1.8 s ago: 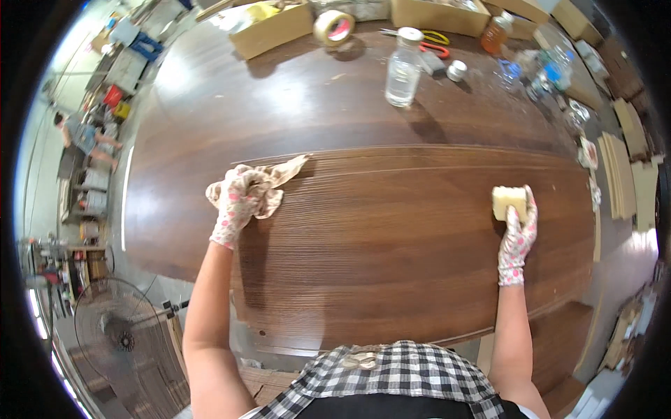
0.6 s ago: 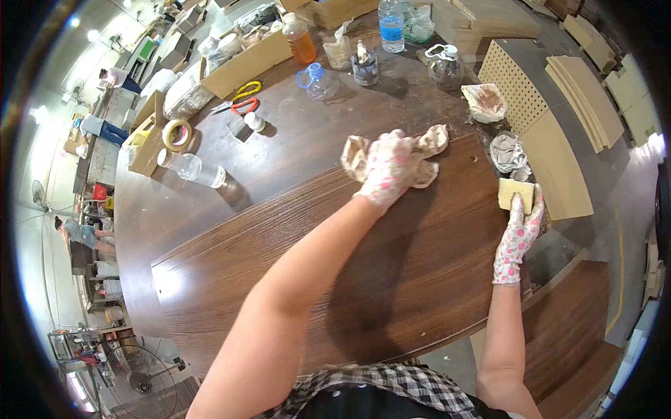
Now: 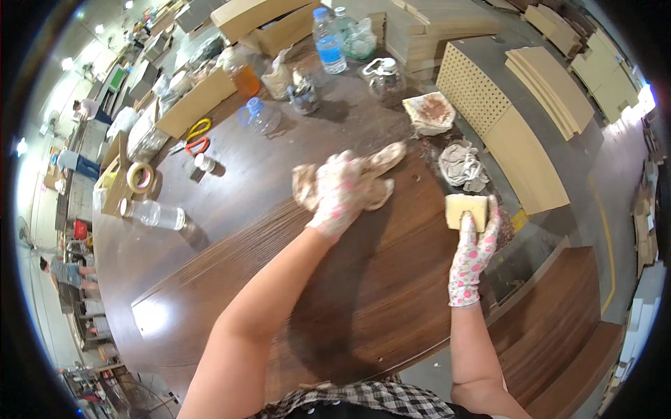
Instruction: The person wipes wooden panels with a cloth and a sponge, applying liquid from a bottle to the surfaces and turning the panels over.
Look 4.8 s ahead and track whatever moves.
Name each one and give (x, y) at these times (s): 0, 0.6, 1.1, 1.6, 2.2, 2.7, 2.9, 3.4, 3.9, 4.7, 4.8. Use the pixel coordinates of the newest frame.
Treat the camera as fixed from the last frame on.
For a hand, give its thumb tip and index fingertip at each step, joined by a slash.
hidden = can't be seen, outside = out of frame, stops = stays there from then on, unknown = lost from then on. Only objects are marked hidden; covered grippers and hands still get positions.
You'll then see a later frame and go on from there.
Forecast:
stained beige cloth: (354, 178) (361, 170) (350, 164) (182, 273) (147, 332) (143, 320) (132, 331) (198, 352) (200, 355) (197, 361) (201, 361)
yellow sponge: (467, 212) (459, 211) (448, 197) (475, 194) (513, 173) (491, 175) (282, 217) (140, 293) (134, 307) (137, 311) (157, 297)
left hand: (381, 177)/(370, 169) (376, 166)/(375, 158) (353, 171)/(357, 160) (186, 280)/(182, 270) (142, 334)/(136, 324) (151, 324)/(144, 311) (135, 336)/(132, 329) (205, 367)/(206, 360) (209, 382)/(210, 371) (204, 375)/(209, 365) (208, 374)/(208, 365)
right hand: (466, 214)/(489, 197) (458, 214)/(488, 199) (441, 202)/(478, 187) (475, 197)/(495, 188) (514, 173)/(526, 169) (481, 175)/(500, 162) (283, 228)/(287, 194) (143, 299)/(130, 278) (137, 312)/(123, 291) (141, 316)/(131, 295) (161, 304)/(149, 281)

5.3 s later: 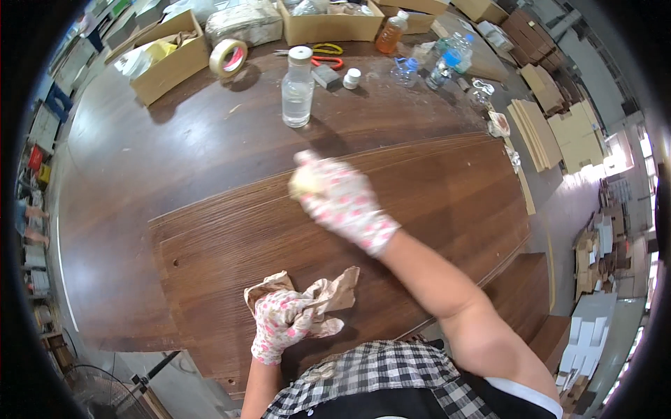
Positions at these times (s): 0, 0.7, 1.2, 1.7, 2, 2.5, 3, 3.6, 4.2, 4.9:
stained beige cloth: (306, 299) (343, 254) (496, 181) (510, 208) (475, 170) (469, 175) (425, 211) (291, 256) (290, 252) (244, 286)
yellow sponge: (306, 183) (488, 155) (542, 249) (539, 263) (534, 247) (534, 247) (519, 266) (471, 295) (408, 332) (400, 331)
left hand: (313, 311)/(314, 304) (349, 273)/(345, 252) (498, 203)/(506, 189) (504, 212)/(511, 200) (473, 184)/(475, 168) (468, 188)/(471, 173) (422, 224)/(428, 205) (297, 265)/(295, 245) (297, 262)/(295, 242) (237, 296)/(232, 279)
right hand: (312, 189)/(314, 169) (486, 157)/(500, 143) (543, 251)/(550, 246) (536, 266)/(548, 260) (526, 254)/(543, 246) (527, 252)/(543, 244) (511, 272)/(529, 260) (463, 301)/(485, 288) (399, 343)/(422, 323) (381, 338)/(403, 324)

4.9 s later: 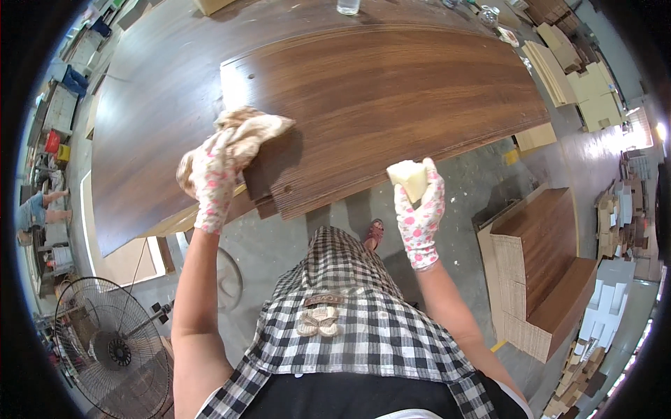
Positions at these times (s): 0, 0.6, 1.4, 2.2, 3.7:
stained beige cloth: (236, 141) (190, 194) (214, 148) (372, 187) (346, 184)
yellow sponge: (408, 178) (314, 218) (404, 179) (501, 143) (448, 139)
left hand: (228, 153)/(225, 135) (188, 216)/(182, 204) (199, 183)/(196, 163) (379, 226)/(405, 189) (354, 210)/(364, 177)
right hand: (387, 190)/(409, 166) (310, 240)/(314, 203) (408, 186)/(435, 159) (498, 147)/(517, 133) (448, 153)/(460, 113)

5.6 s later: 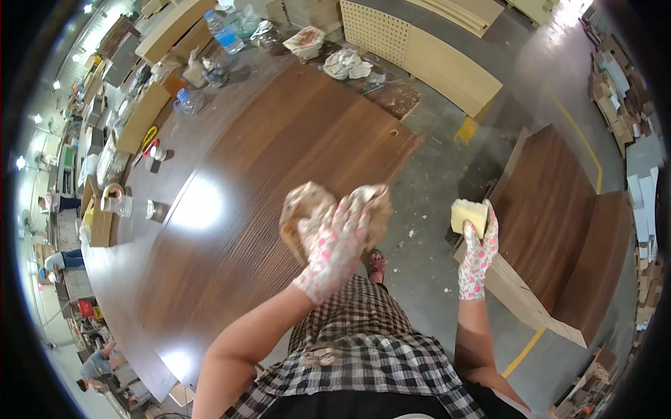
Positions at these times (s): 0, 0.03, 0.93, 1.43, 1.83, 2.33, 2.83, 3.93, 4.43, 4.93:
stained beige cloth: (333, 215) (339, 200) (378, 148) (274, 280) (278, 294) (274, 312) (287, 303) (217, 358) (275, 224) (299, 212)
yellow sponge: (469, 217) (469, 219) (478, 219) (460, 168) (404, 82) (316, 32) (313, 33) (331, 21) stops
left hand: (355, 243)/(361, 208) (361, 231)/(368, 196) (395, 177)/(403, 150) (301, 302)/(307, 282) (308, 303)/(310, 291) (311, 320)/(301, 300) (327, 308)/(314, 288) (231, 353)/(218, 350) (285, 238)/(253, 229) (233, 294)/(213, 289)
right hand: (465, 221)/(485, 200) (465, 222)/(485, 203) (477, 223)/(495, 206) (457, 173)/(474, 150) (402, 86)/(414, 61) (317, 39)/(318, 20) (316, 36)/(316, 13) (357, 90)/(347, 73) (331, 220)/(306, 197) (335, 195)/(323, 182)

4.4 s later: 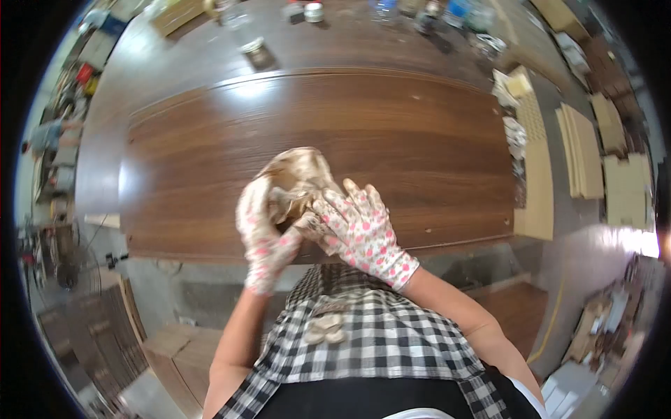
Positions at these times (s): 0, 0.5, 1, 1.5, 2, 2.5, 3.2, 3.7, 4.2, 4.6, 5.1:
stained beige cloth: (294, 191) (323, 200) (495, 201) (331, 124) (235, 145) (233, 96) (213, 92) (270, 155) (511, 271) (507, 225) (404, 143)
dark brown wooden panel: (330, 162) (330, 162) (330, 162) (330, 162) (330, 162) (330, 162) (330, 162) (330, 162) (315, 165) (325, 165) (327, 176)
left hand: (291, 215)/(271, 181) (198, 204)/(185, 185) (180, 178)/(169, 160) (146, 174)/(135, 168) (149, 177)/(138, 169) (156, 177)/(142, 164) (122, 224)/(114, 211) (122, 217)/(115, 206) (133, 195)/(132, 190) (145, 206)/(142, 203) (161, 245)/(163, 251)
right hand: (341, 231)/(341, 192) (367, 219)/(368, 197) (501, 213)/(506, 197) (342, 140)/(343, 118) (302, 126)/(286, 116) (228, 132)/(228, 119) (203, 119)/(204, 105) (280, 165)/(272, 157) (523, 262)/(536, 253) (501, 222)/(507, 206) (402, 155)/(397, 137)

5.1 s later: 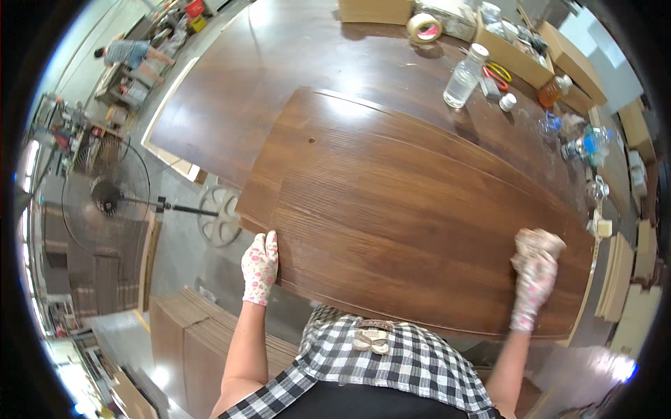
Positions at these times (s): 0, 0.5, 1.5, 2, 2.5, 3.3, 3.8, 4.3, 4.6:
stained beige cloth: (537, 249) (382, 128) (343, 95) (464, 155) (509, 373) (478, 348) (474, 353) (462, 357) (462, 356)
dark brown wooden panel: (430, 230) (473, 247) (482, 251) (457, 260) (449, 253) (429, 232) (431, 249) (423, 272) (420, 270)
left hand: (273, 235)/(268, 240) (301, 247)/(300, 262) (306, 252)/(303, 265) (295, 248)/(295, 259) (270, 233)/(268, 242) (260, 224)/(272, 230) (257, 237)/(269, 236) (251, 239)/(265, 234) (252, 240)/(260, 234)
right hand: (532, 257)/(533, 242) (371, 142)/(372, 135) (347, 94)/(346, 91) (444, 177)/(441, 169) (525, 352)/(520, 347) (505, 330)/(485, 330) (493, 339)/(484, 342) (481, 343)/(474, 341) (479, 343)/(473, 342)

